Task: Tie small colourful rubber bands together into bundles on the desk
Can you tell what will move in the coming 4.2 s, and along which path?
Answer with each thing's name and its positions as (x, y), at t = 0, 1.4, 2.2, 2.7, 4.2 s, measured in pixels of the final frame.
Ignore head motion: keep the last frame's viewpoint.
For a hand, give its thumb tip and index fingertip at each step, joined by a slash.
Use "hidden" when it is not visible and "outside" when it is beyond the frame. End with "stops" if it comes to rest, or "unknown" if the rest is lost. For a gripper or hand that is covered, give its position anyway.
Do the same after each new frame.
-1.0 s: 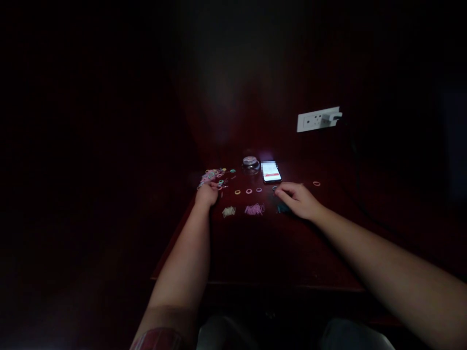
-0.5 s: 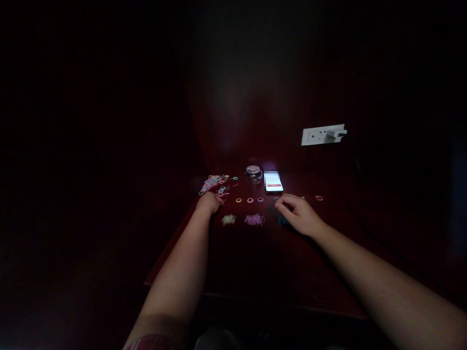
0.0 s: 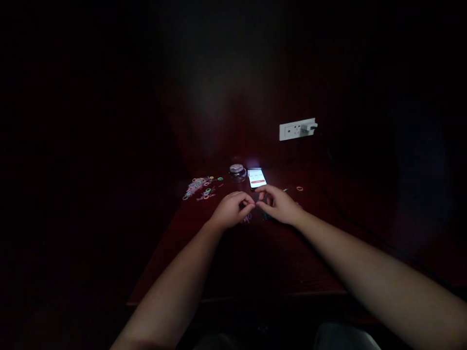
right hand: (258, 203)/(255, 194) (259, 204)/(260, 205) stops

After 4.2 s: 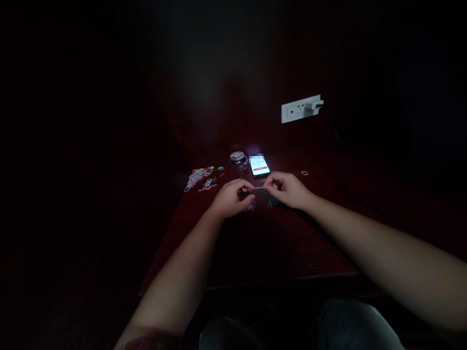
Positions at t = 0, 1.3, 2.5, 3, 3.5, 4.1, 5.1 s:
small pink rubber band: (258, 188) (307, 183) (303, 186) hidden hidden hidden hidden
left hand: (253, 197)/(254, 191) (252, 207)/(252, 203) stops
right hand: (265, 188)/(266, 190) (314, 185)/(315, 186) (309, 180)/(302, 182) (291, 192)/(291, 188) (297, 180)/(295, 185) (297, 185)/(294, 186) (302, 184)/(292, 187)

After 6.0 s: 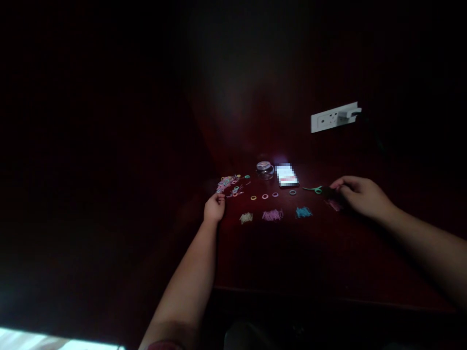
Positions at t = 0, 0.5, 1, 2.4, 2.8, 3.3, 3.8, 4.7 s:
left hand: (223, 199)/(224, 197) (225, 198)/(227, 200) (230, 201)/(229, 203) (275, 198)/(275, 198) (281, 201)/(282, 201) (281, 202)/(281, 202) (282, 205)/(283, 204) (278, 205)/(280, 205)
right hand: (337, 188)/(331, 190) (287, 199)/(284, 203) (291, 207)/(289, 212) (285, 205)/(283, 200) (285, 204)/(285, 201) (289, 200)/(289, 204) stops

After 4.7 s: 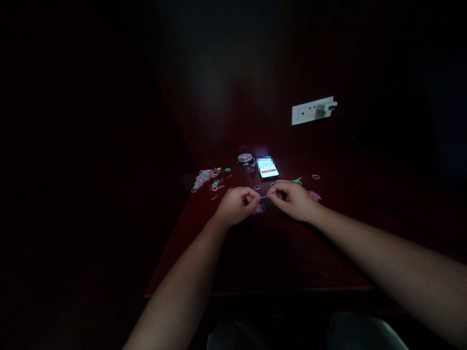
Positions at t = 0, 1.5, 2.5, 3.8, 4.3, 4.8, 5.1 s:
left hand: (258, 199)/(260, 200) (258, 203)/(257, 205) (257, 204)/(257, 206) (243, 195)/(247, 194) (214, 200)/(212, 201) (217, 196)/(216, 201) (217, 193)/(216, 199)

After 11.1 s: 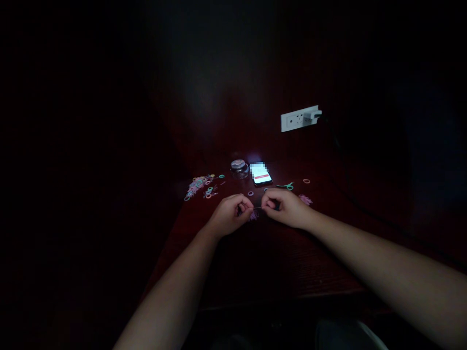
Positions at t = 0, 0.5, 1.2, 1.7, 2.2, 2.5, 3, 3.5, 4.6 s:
small pink rubber band: (258, 207) (258, 210) (257, 211) (310, 188) (304, 197) (305, 202) hidden hidden hidden
left hand: (252, 210)/(252, 210) (254, 211)/(253, 212) (250, 211)/(250, 212) (242, 207)/(241, 206) (240, 208)/(239, 207) (240, 208)/(239, 207) (241, 208)/(241, 207) (242, 208)/(241, 207) (212, 193)/(211, 193)
right hand: (266, 208)/(267, 211) (264, 210)/(268, 213) (266, 211)/(267, 213) (316, 190)/(320, 190) (309, 200)/(312, 199) (308, 206)/(309, 204) (296, 203)/(304, 204) (293, 200)/(296, 198) (288, 204)/(293, 203)

